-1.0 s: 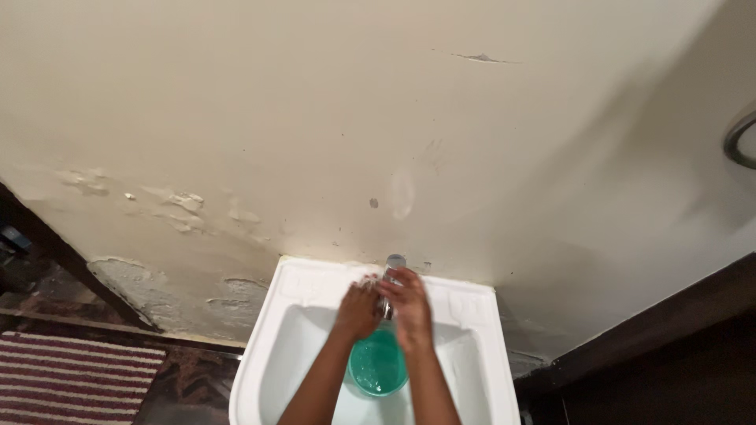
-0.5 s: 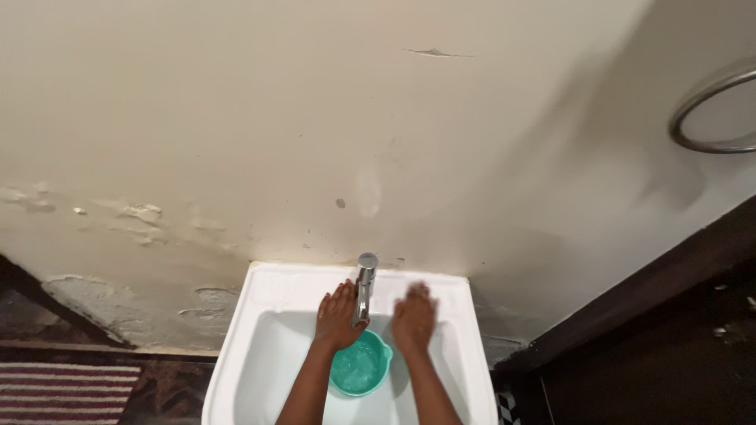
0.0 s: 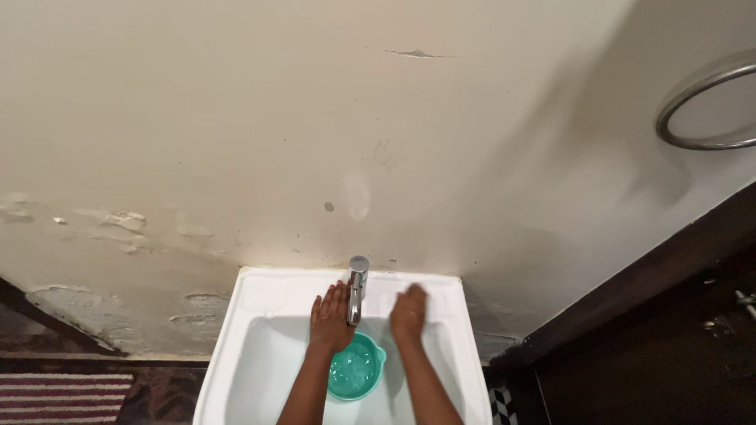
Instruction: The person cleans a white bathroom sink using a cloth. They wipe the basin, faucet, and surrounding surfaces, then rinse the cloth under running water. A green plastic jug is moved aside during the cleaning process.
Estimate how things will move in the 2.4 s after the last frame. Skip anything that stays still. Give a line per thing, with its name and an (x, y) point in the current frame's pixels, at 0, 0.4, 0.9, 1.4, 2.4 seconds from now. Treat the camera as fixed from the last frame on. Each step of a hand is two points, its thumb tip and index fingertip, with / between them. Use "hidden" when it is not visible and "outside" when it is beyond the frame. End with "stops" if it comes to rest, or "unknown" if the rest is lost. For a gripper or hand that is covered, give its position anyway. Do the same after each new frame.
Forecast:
right hand: (398, 293)/(409, 284) (386, 293)/(381, 293) (383, 294)/(389, 276) (393, 296)/(407, 276) (409, 312)/(434, 295)

